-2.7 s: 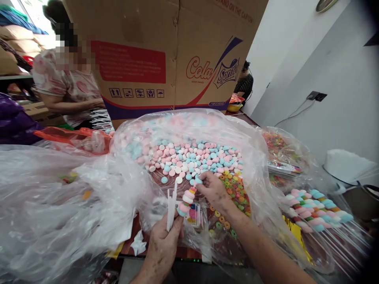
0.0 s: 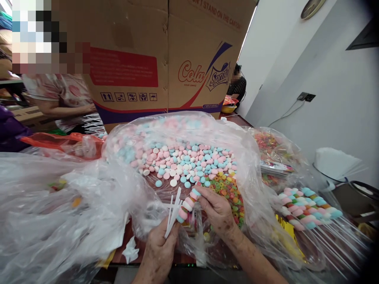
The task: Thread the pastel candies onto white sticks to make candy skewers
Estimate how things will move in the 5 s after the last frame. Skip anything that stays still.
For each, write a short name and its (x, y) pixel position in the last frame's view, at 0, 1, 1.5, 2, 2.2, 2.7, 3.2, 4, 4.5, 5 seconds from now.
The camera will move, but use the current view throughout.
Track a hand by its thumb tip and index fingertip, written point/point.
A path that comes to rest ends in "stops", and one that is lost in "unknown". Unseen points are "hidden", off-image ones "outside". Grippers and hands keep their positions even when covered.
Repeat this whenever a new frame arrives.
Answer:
bunch of white sticks: (173, 213) (162, 211) (165, 210) (167, 209) (164, 209) (165, 209) (165, 208) (163, 207) (166, 209) (167, 209)
pastel candy skewer: (188, 204) (190, 206) (331, 179) hidden hidden hidden hidden hidden hidden hidden
pastel candy skewer: hidden hidden hidden hidden hidden hidden (177, 196) (178, 200) (181, 205) (181, 207)
left hand: (178, 223)/(177, 240) (186, 224)/(180, 232) unknown
right hand: (199, 198)/(193, 188) (190, 204)/(192, 183) (327, 182)/(321, 164) (324, 180)/(317, 174) (305, 181)/(297, 169) (164, 181)/(159, 182) (175, 183)/(170, 187) (201, 187)/(198, 189) (203, 185)/(197, 187) (202, 188)/(200, 190)

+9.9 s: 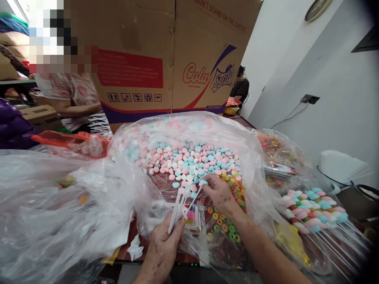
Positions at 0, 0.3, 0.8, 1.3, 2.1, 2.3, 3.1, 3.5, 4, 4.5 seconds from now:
bunch of white sticks: (177, 210) (182, 209) (182, 209) (182, 209) (179, 208) (179, 208) (179, 209) (183, 210) stops
pink round candy: (203, 183) (205, 184) (203, 186) (196, 192) (191, 203) (192, 203) (191, 203) (195, 205) stops
blue round candy: hidden hidden hidden (198, 189) (193, 198) (193, 198) (194, 198) (198, 201) stops
right hand: (202, 186)/(200, 184) (206, 183)/(204, 179) (205, 185)/(201, 179) (201, 193)/(193, 186) (219, 189)/(216, 191) (217, 190)/(214, 193) (213, 191)/(207, 192) (208, 190)/(205, 188) (205, 198)/(199, 192) (207, 194)/(202, 191)

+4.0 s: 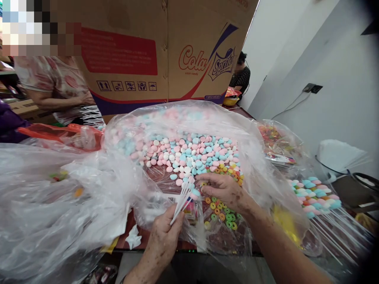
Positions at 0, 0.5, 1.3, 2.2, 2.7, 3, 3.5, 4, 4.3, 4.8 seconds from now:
bunch of white sticks: (182, 201) (181, 200) (183, 204) (173, 201) (167, 200) (168, 200) (169, 200) (170, 200) (174, 200) (179, 198)
pastel candy skewer: (194, 195) (195, 196) (195, 199) (183, 205) (180, 199) (181, 199) (181, 199) (182, 199) (184, 200) (188, 199)
pink round candy: (193, 196) (194, 198) (195, 201) (181, 208) (178, 202) (179, 202) (180, 202) (180, 203) (182, 203) (185, 204)
blue round candy: (195, 192) (196, 193) (197, 197) (182, 204) (180, 198) (180, 198) (181, 198) (182, 198) (184, 200) (187, 200)
yellow gummy ring: hidden (204, 185) hidden hidden (183, 193) (184, 192) (185, 192) (186, 193) (187, 194) (190, 196)
left hand: (183, 213)/(189, 213) (183, 213)/(189, 216) (184, 215)/(189, 220) (180, 212)/(180, 223) (177, 208)/(179, 210) unknown
right hand: (202, 189)/(196, 183) (204, 184)/(200, 183) (201, 195)/(194, 190) (190, 207)/(177, 196) (193, 179)/(191, 179) (198, 181)/(195, 181) (193, 187)/(189, 186) (198, 182)/(194, 185) (199, 180)/(196, 179) (201, 176)/(201, 174)

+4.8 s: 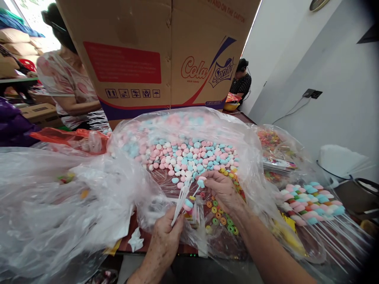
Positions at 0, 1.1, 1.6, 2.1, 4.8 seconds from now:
bunch of white sticks: (181, 201) (171, 202) (169, 200) (171, 202) hidden
pastel candy skewer: (189, 202) (184, 201) (183, 197) (184, 198) hidden
blue round candy: (188, 204) (183, 203) (181, 200) (182, 201) hidden
yellow gummy ring: (192, 199) (185, 199) (184, 196) (184, 197) hidden
left hand: (184, 214)/(189, 214) (178, 212)/(179, 217) (178, 212)/(178, 223) (178, 213)/(178, 227) unknown
right hand: (202, 179)/(203, 178) (194, 196)/(186, 185) (204, 193)/(204, 198) (213, 201)/(213, 206) (205, 186)/(199, 184)

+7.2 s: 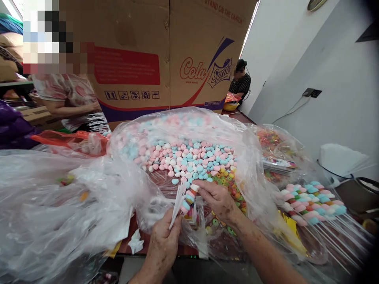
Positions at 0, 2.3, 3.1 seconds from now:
bunch of white sticks: (178, 204) (164, 202) (166, 203)
left hand: (180, 216)/(185, 215) (179, 209)/(179, 208) (176, 210)/(179, 218)
right hand: (200, 190)/(191, 184) (266, 179)/(256, 170) (199, 182)/(191, 179)

